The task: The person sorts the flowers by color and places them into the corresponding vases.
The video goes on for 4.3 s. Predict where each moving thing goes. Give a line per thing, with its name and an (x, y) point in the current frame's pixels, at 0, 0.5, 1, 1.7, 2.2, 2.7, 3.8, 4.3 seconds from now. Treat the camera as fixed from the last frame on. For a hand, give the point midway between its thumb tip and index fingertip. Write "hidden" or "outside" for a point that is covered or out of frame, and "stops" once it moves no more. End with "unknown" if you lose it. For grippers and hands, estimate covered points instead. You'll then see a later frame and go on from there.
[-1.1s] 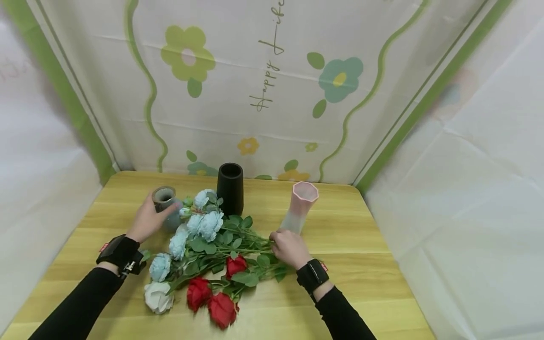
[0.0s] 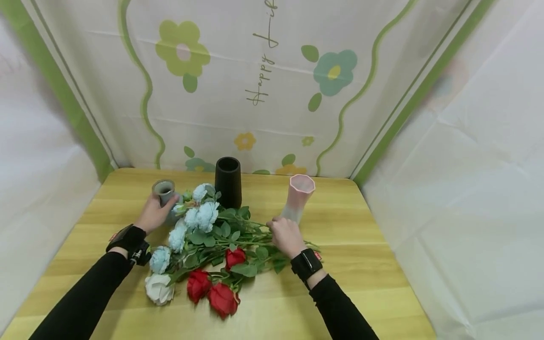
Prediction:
light blue peony stem: (214, 221) (217, 212) (221, 194) (240, 165) (274, 143) (312, 136) (308, 179) (284, 165)
right hand: (271, 230) (271, 221) (271, 212) (270, 198) (278, 193) (273, 192) (238, 181) (221, 173)

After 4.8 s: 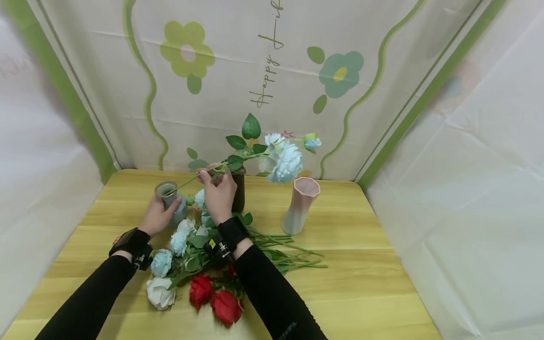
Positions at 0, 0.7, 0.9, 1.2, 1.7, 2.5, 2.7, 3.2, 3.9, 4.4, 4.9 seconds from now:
light blue peony stem: (259, 156) (209, 157) (200, 163) (184, 169) stops
right hand: (204, 172) (172, 181) (167, 186) (165, 191) (206, 199) (254, 222) (254, 224) (257, 232) stops

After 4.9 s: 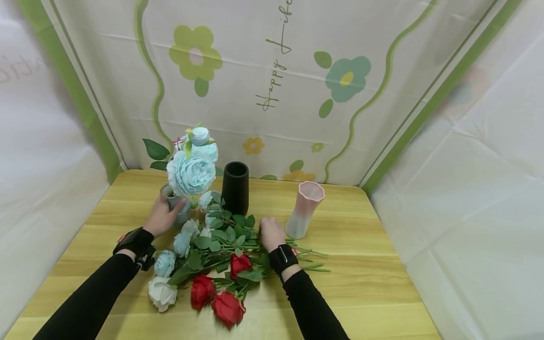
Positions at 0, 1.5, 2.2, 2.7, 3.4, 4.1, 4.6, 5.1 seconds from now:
light blue peony stem: (219, 215) (220, 210) (221, 204) (227, 195) (248, 161) (300, 140) (307, 140) (333, 153)
right hand: (261, 233) (263, 229) (267, 220) (272, 215) (279, 202) (290, 198) stops

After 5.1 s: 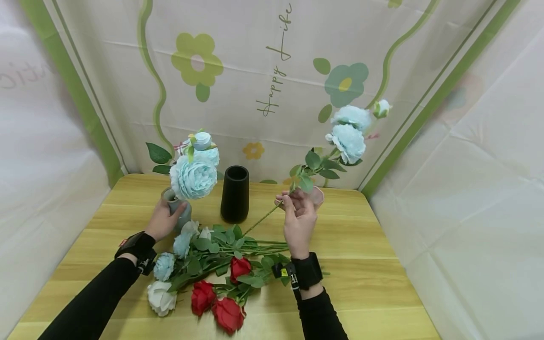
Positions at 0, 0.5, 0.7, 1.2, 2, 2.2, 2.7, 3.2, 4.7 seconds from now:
light blue peony stem: (332, 157) (330, 163) (326, 168) (312, 164) (302, 177) (298, 175) (283, 175) (257, 172) hidden
right hand: (290, 199) (281, 195) (277, 197) (261, 196) (240, 188) (237, 189) (223, 188) (206, 186) unknown

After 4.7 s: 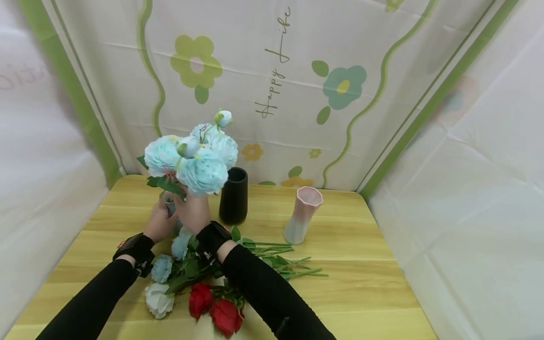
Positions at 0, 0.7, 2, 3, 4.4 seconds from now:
light blue peony stem: hidden (191, 169) (177, 169) stops
light blue peony stem: (187, 258) (187, 258) (187, 258) (191, 254) (197, 239)

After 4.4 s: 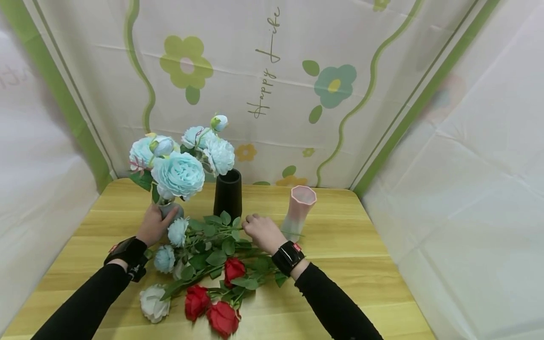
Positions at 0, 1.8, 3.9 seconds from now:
light blue peony stem: (192, 242) (209, 189) (346, 162)
right hand: (249, 230) (266, 206) (283, 196)

